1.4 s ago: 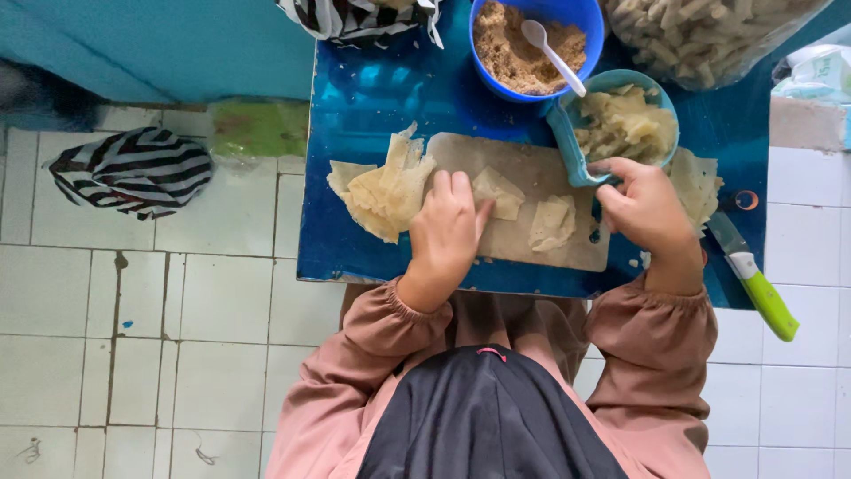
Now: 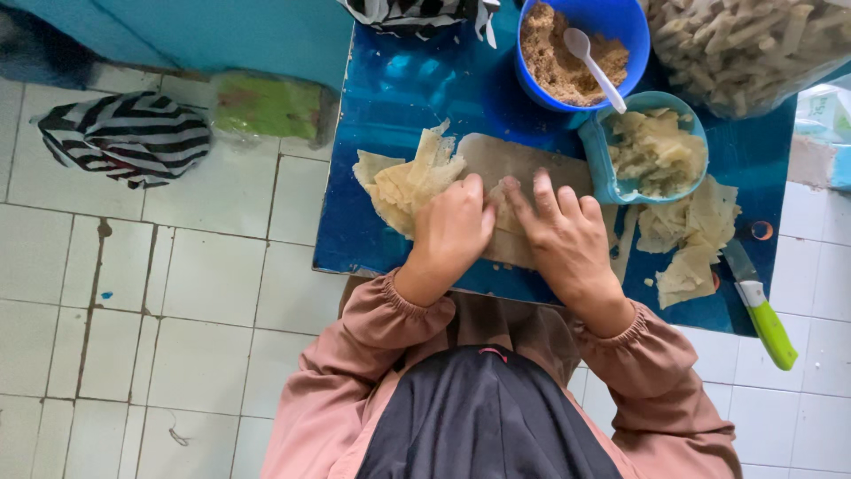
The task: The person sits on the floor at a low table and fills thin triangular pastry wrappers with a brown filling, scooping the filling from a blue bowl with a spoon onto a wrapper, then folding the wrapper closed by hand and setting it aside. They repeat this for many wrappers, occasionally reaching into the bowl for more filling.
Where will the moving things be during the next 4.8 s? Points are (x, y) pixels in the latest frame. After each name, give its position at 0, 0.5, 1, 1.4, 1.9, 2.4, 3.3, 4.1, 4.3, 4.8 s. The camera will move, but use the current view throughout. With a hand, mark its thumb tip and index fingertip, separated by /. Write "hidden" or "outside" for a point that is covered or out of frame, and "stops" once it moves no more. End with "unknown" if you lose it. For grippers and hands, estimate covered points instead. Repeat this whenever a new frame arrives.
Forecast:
white plastic spoon: (594, 68) (594, 68) (594, 68) (594, 68) (587, 49) (641, 103) (535, 229) (649, 66) stops
left hand: (494, 202)/(478, 198) (493, 200)/(477, 197) (494, 198)/(481, 194) (495, 201)/(481, 199) (493, 208)/(482, 203) (484, 204)/(471, 202) (498, 205)/(496, 202) (504, 215)/(494, 211) (504, 214)/(493, 212) (500, 213)/(498, 204)
right hand: (538, 217)/(513, 179) (532, 214)/(508, 171) (600, 203)/(623, 173) (593, 133)/(634, 109) (622, 29)/(601, 38) (709, 124)/(674, 114) (569, 269)/(562, 248) (531, 209)/(549, 208) (527, 213)/(536, 211) (519, 216)/(518, 204)

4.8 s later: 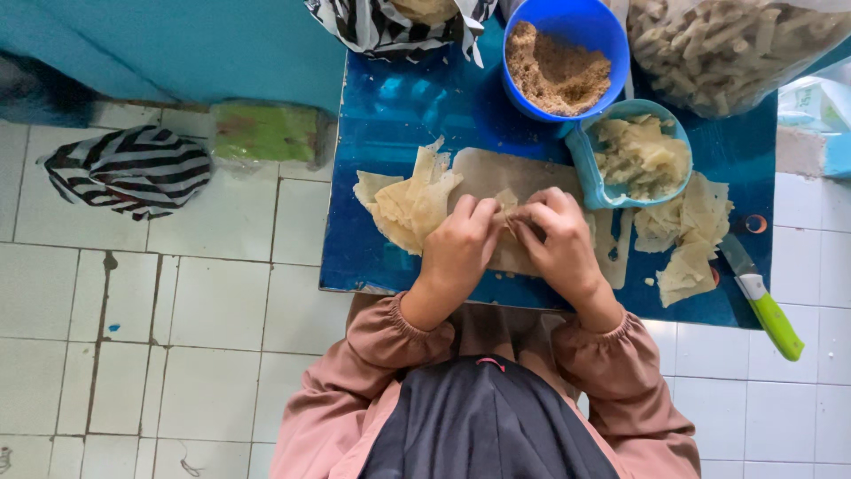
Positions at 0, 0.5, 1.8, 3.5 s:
left hand: (499, 224)/(495, 215) (489, 231)/(491, 224) (492, 215)/(491, 208) (436, 220)/(423, 175)
right hand: (517, 225)/(515, 214) (510, 219)/(516, 215) (510, 225)/(513, 209) outside

